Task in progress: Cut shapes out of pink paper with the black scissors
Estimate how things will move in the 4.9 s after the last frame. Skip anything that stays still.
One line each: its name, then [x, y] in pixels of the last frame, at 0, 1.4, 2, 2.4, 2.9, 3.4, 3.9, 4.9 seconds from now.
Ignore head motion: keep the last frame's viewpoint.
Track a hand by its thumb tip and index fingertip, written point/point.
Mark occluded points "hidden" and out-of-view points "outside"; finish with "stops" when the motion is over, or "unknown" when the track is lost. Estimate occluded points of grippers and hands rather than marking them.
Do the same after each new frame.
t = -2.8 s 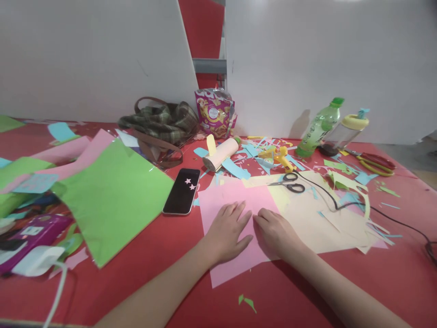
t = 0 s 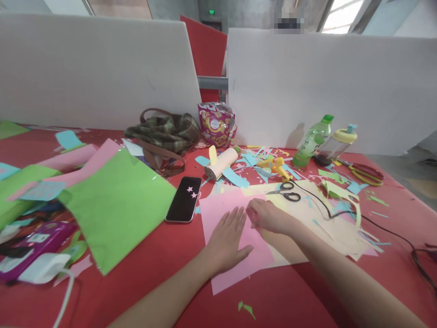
pink paper piece for cutting: [248, 232] [243, 230] [255, 235] [261, 238] [262, 233] [258, 230] stops
right hand: [253, 224]/[252, 216] [249, 256]/[243, 223] [268, 222]/[257, 209] [268, 229]/[261, 205] [271, 215]/[271, 198] [269, 218]/[264, 207] [267, 207]/[265, 213] [267, 209]/[270, 218]

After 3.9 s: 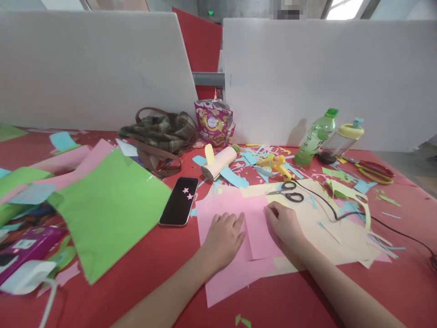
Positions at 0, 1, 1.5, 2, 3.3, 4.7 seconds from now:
left hand: [244, 232]/[245, 216] [245, 231]/[244, 215] [245, 231]/[244, 215] [246, 233]/[246, 215] [248, 237]/[248, 216] [253, 254]/[251, 217]
right hand: [268, 209]/[266, 215] [268, 211]/[271, 220] [268, 212]/[271, 221] [270, 213]/[271, 222] [274, 230]/[286, 241] [279, 254]/[296, 272]

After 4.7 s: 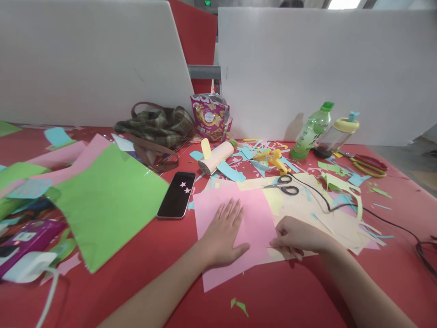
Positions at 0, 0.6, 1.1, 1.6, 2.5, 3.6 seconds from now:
pink paper piece for cutting: [258, 224] [258, 219] [263, 217] [258, 215] [254, 208] [257, 202]
small pink paper star: [183, 185] [183, 185] [183, 184] [182, 183] [216, 189] [240, 212]
left hand: [248, 244]/[247, 209] [247, 235]/[240, 203] [191, 189]/[196, 187] [179, 183]/[185, 183] [216, 191]/[214, 193] [246, 211]/[235, 209]
right hand: [272, 243]/[289, 259] [276, 240]/[279, 249] [273, 236]/[273, 243] [274, 233]/[271, 240] [268, 224]/[274, 225] [273, 206]/[280, 190]

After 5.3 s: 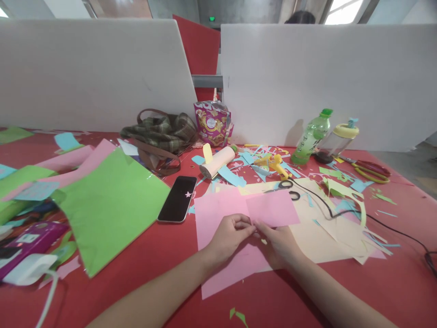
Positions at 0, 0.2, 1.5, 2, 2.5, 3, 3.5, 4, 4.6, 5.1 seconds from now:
black scissors: [284, 188] [284, 188] [284, 188] [284, 188] [284, 188] [285, 194] [285, 196] [286, 191] [254, 199] [248, 192]
pink paper piece for cutting: [272, 210] [270, 208] [272, 204] [267, 207] [252, 198] [244, 194] [242, 191] [240, 189] [240, 151] [255, 171]
small pink paper star: [254, 223] [254, 224] [260, 220] [256, 224] [241, 211] [234, 207] [232, 204] [230, 202] [232, 169] [243, 186]
left hand: [258, 227]/[255, 230] [257, 225]/[253, 229] [241, 210]/[252, 213] [254, 223]/[253, 228] [242, 211]/[240, 217] [233, 206]/[233, 208] [232, 203]/[231, 205] [232, 201]/[229, 203] [234, 168]/[231, 169] [244, 184]/[241, 184]
right hand: [257, 223]/[254, 222] [259, 220]/[259, 227] [262, 218]/[263, 229] [258, 223]/[256, 228] [287, 202]/[283, 199] [291, 204]/[287, 201] [294, 205]/[291, 205] [288, 203]/[293, 205] [251, 213]/[255, 215] [252, 216]/[249, 218]

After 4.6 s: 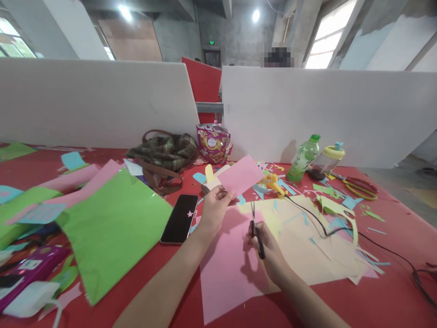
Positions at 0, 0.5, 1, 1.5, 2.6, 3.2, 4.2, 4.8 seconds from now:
black scissors: [255, 231] [249, 222] [245, 219] [245, 216] [246, 216] [246, 218] [238, 221] [240, 218]
pink paper piece for cutting: [240, 176] [254, 194] [252, 193] [251, 194] [251, 192] [253, 193] [247, 201] [251, 209]
small pink paper star: [233, 193] [243, 209] [243, 210] [243, 211] [243, 208] [243, 208] [233, 210] [235, 216]
left hand: [235, 192]/[232, 192] [244, 207]/[241, 207] [243, 207]/[239, 208] [242, 208]/[239, 210] [244, 206]/[239, 212] [243, 206]/[241, 207] [233, 210]/[233, 206] [234, 215]/[238, 204]
right hand: [252, 236]/[255, 237] [252, 239]/[250, 240] [246, 234]/[245, 238] [246, 235]/[245, 239] [246, 234]/[248, 238] [247, 234]/[250, 239] [243, 241]/[248, 246] [248, 239]/[247, 243]

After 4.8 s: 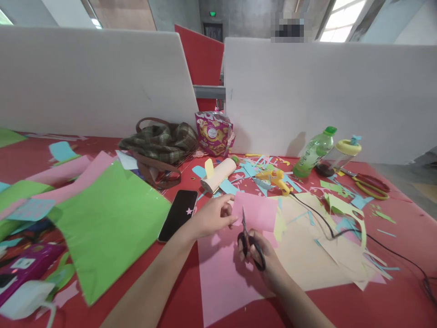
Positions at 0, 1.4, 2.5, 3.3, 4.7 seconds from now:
black scissors: [247, 240] [248, 254] [265, 226] [274, 223] [275, 223]
pink paper piece for cutting: [256, 211] [248, 230] [252, 247] stops
small pink paper star: [238, 219] [225, 235] [237, 224] [258, 231] [259, 229]
left hand: [237, 218]/[241, 205] [226, 237]/[235, 223] [238, 225]/[245, 206] [258, 230]/[257, 237] [259, 230]/[255, 240]
right hand: [253, 248]/[250, 248] [252, 264]/[260, 263] [259, 233]/[264, 235] [262, 229]/[272, 228] [262, 228]/[273, 228]

